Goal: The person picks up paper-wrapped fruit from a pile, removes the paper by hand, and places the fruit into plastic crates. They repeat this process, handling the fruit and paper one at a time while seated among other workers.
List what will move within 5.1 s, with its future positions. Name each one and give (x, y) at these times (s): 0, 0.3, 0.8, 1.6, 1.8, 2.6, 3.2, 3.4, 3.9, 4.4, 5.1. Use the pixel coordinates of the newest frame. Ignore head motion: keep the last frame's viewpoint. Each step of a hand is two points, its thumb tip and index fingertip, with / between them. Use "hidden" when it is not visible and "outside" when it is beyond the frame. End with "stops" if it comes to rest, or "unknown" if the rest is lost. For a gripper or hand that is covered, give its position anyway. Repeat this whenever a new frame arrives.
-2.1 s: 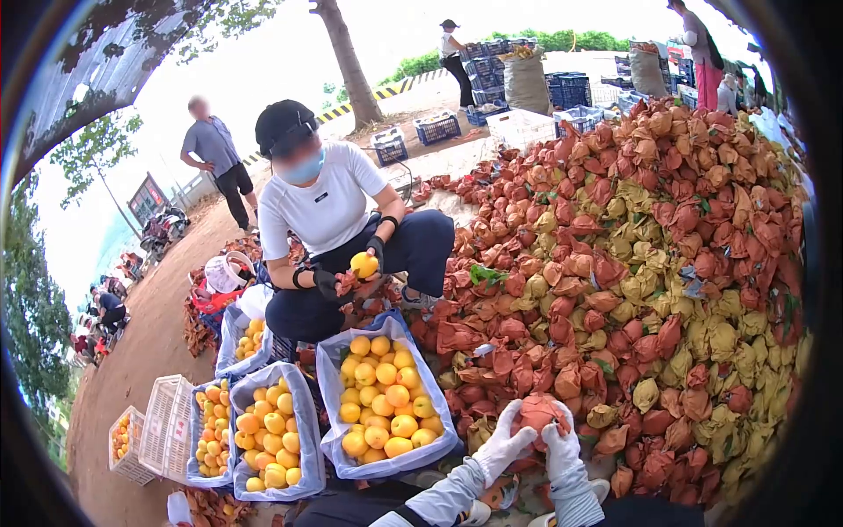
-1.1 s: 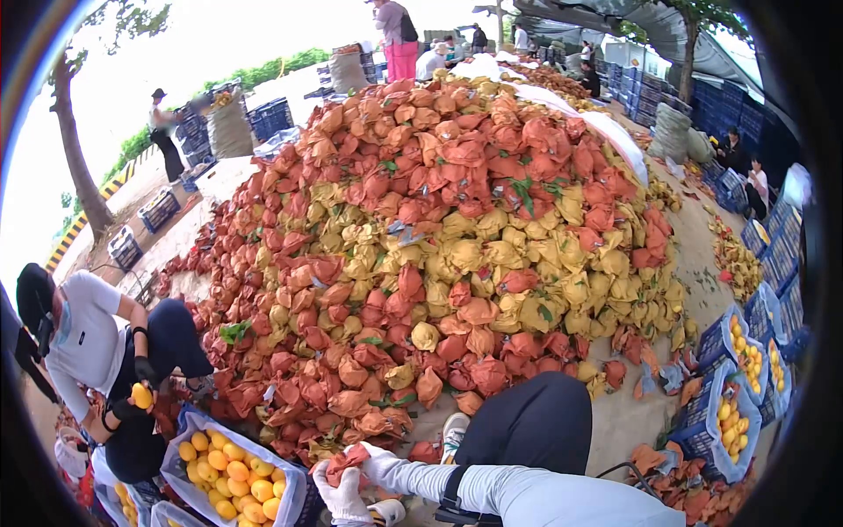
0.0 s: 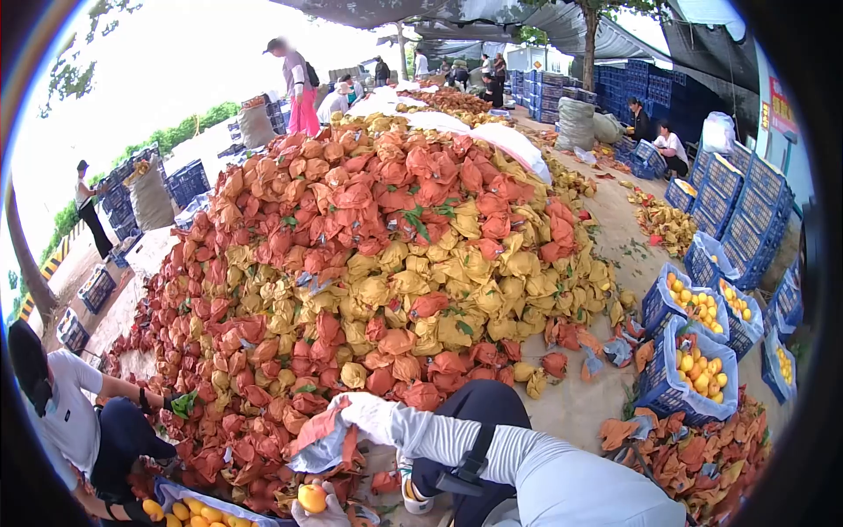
orange-blushed yellow fruit: (312, 498) (313, 479) (311, 478) (283, 494) (242, 518) hidden hidden hidden hidden hidden hidden
red paper wrapper: (323, 439) (599, 249) (625, 436) hidden hidden hidden hidden hidden hidden hidden hidden
large yellow fruit: hidden hidden hidden hidden hidden hidden (287, 485) (285, 501) (293, 519) (316, 512) (315, 515)
light orange paper wrapper: hidden hidden hidden hidden hidden (288, 450) (285, 483) (283, 499) (291, 518) (313, 508) (305, 502)
left hand: (291, 501)/(306, 485) (298, 477)/(313, 466) (300, 480)/(308, 466) (301, 513)/(267, 488) (251, 520)/(240, 513) (273, 503)/(259, 497) (278, 497)/(266, 486) (283, 502)/(276, 491) (299, 515)/(284, 508) (326, 517)/(311, 501) (325, 520)/(299, 496)
right hand: (343, 417)/(335, 413) (631, 279)/(622, 268) (684, 371)/(713, 377) (282, 471)/(276, 486) (277, 494)/(276, 489) (296, 461)/(288, 441) (278, 468)/(270, 473) (285, 496)/(282, 480) (305, 522)/(290, 501) (325, 508)/(319, 499) (315, 488)/(310, 492)

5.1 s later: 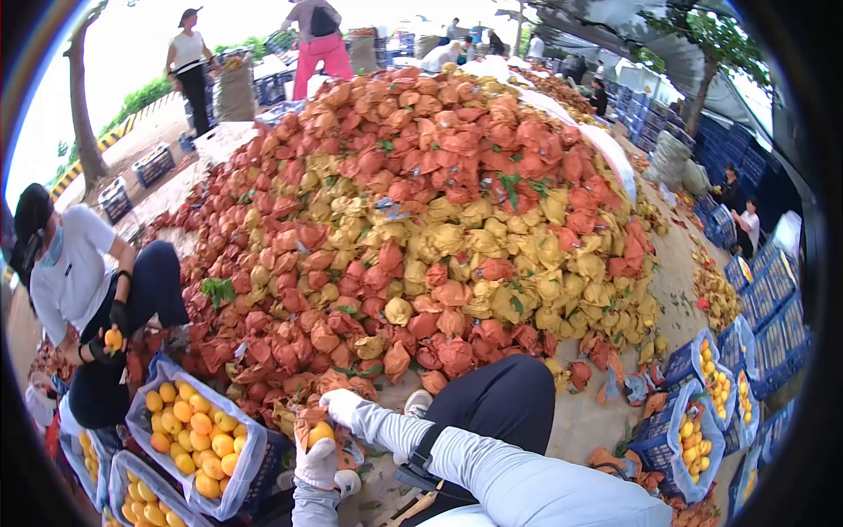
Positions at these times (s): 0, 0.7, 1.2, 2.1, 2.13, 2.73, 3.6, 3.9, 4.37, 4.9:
large yellow fruit: (320, 436) (262, 449) (188, 409) (186, 426) (187, 426) (210, 419) (224, 429) (231, 418) (230, 428) (254, 426)
light orange paper wrapper: (312, 419) (261, 409) hidden hidden hidden hidden hidden hidden hidden hidden
left hand: (329, 444)/(310, 411) (251, 446)/(255, 431) (166, 411)/(189, 394) (162, 430)/(187, 410) (164, 429)/(191, 410) (193, 426)/(206, 409) (193, 430)/(229, 414) (229, 432)/(238, 407) (249, 441)/(226, 404) (237, 432)/(263, 415)
right hand: (326, 408)/(319, 411) (276, 393)/(268, 393) (581, 328)/(582, 307) (245, 424)/(232, 392) (234, 428)/(219, 392) (207, 401)/(205, 393) (238, 444)/(223, 402) (231, 435)/(224, 392) (228, 423)/(218, 402) (261, 461)/(238, 401)

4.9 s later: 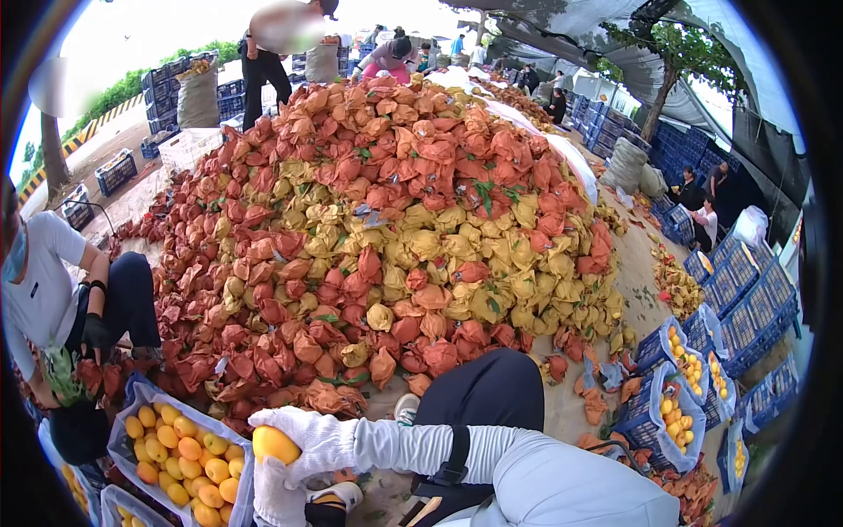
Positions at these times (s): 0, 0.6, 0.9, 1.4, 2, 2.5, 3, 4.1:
large yellow fruit: (275, 444) outside hidden hidden hidden hidden hidden hidden
left hand: (257, 454)/(278, 432) outside unknown
right hand: (293, 482)/(254, 419) (266, 503)/(232, 471) (267, 507)/(240, 486) (288, 493)/(273, 481) (305, 512)/(298, 497) (347, 481)/(344, 471) (321, 452)/(320, 434) (307, 347)/(314, 340)

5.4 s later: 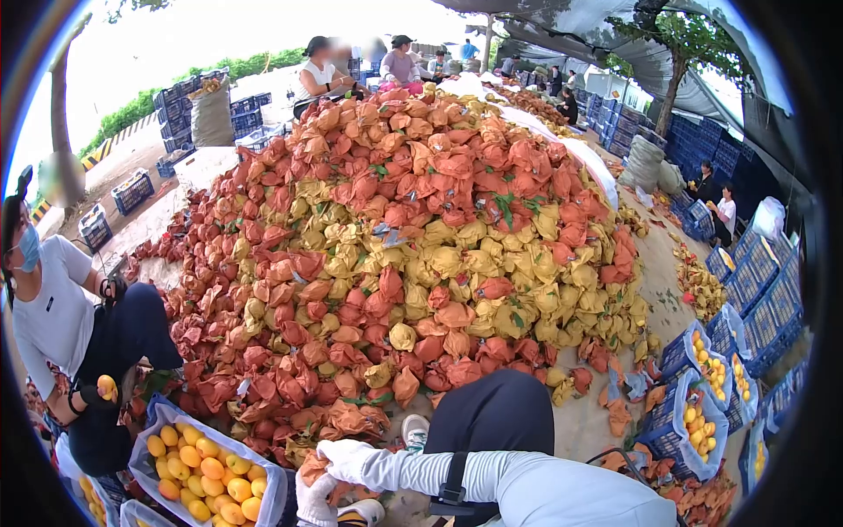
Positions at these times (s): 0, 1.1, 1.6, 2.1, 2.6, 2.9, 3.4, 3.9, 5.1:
speckled orange fruit: (314, 470) (329, 479) (327, 483) (287, 469) (211, 467) (207, 495) (210, 505) hidden hidden
orange paper wrapper: (314, 465) (316, 460) (314, 459) (458, 301) hidden hidden hidden hidden hidden
left hand: (330, 474)/(320, 455) (330, 490)/(314, 450) (314, 472)/(307, 459) (269, 471)/(284, 456) (229, 479)/(192, 451) (224, 512)/(189, 476) (249, 523)/(181, 486) unknown
right hand: (329, 463)/(326, 453) (326, 453)/(320, 448) (319, 451)/(307, 441) (476, 298)/(462, 282) (528, 335)/(530, 317) (301, 429)/(286, 409) (316, 486)/(305, 474) (348, 519)/(344, 508) (335, 385)/(330, 372)

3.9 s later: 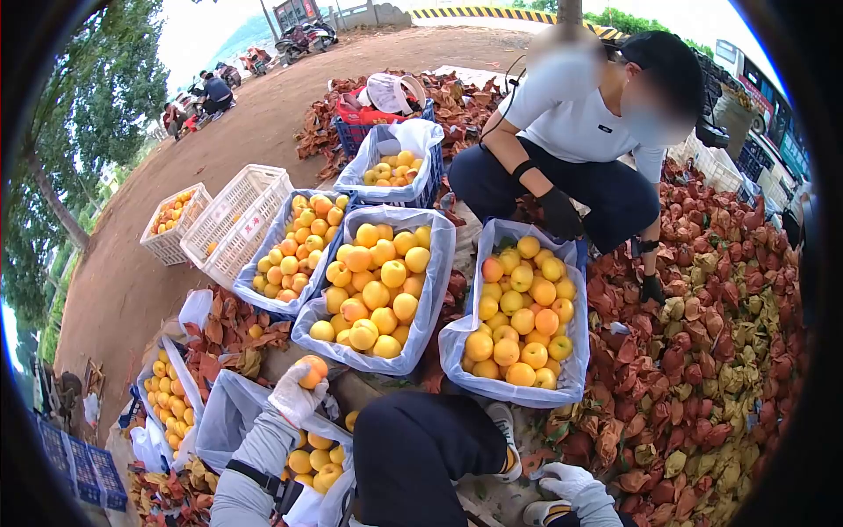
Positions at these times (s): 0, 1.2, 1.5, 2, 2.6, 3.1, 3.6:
fruit wrapped in red paper: hidden hidden (674, 407) (614, 426) (581, 469) (581, 474) (593, 464)
left hand: (295, 353)/(303, 348) (572, 397)/(591, 385) (569, 397)/(591, 385) (580, 416)/(597, 391) (595, 483)/(588, 459) (595, 494)/(592, 462) (604, 474)/(595, 444)
right hand: (544, 482)/(547, 471) (631, 416)/(641, 406) (650, 415)/(672, 399) (639, 425)/(620, 413) (572, 488)/(593, 470) (579, 478)/(578, 470) (609, 468)/(608, 458)

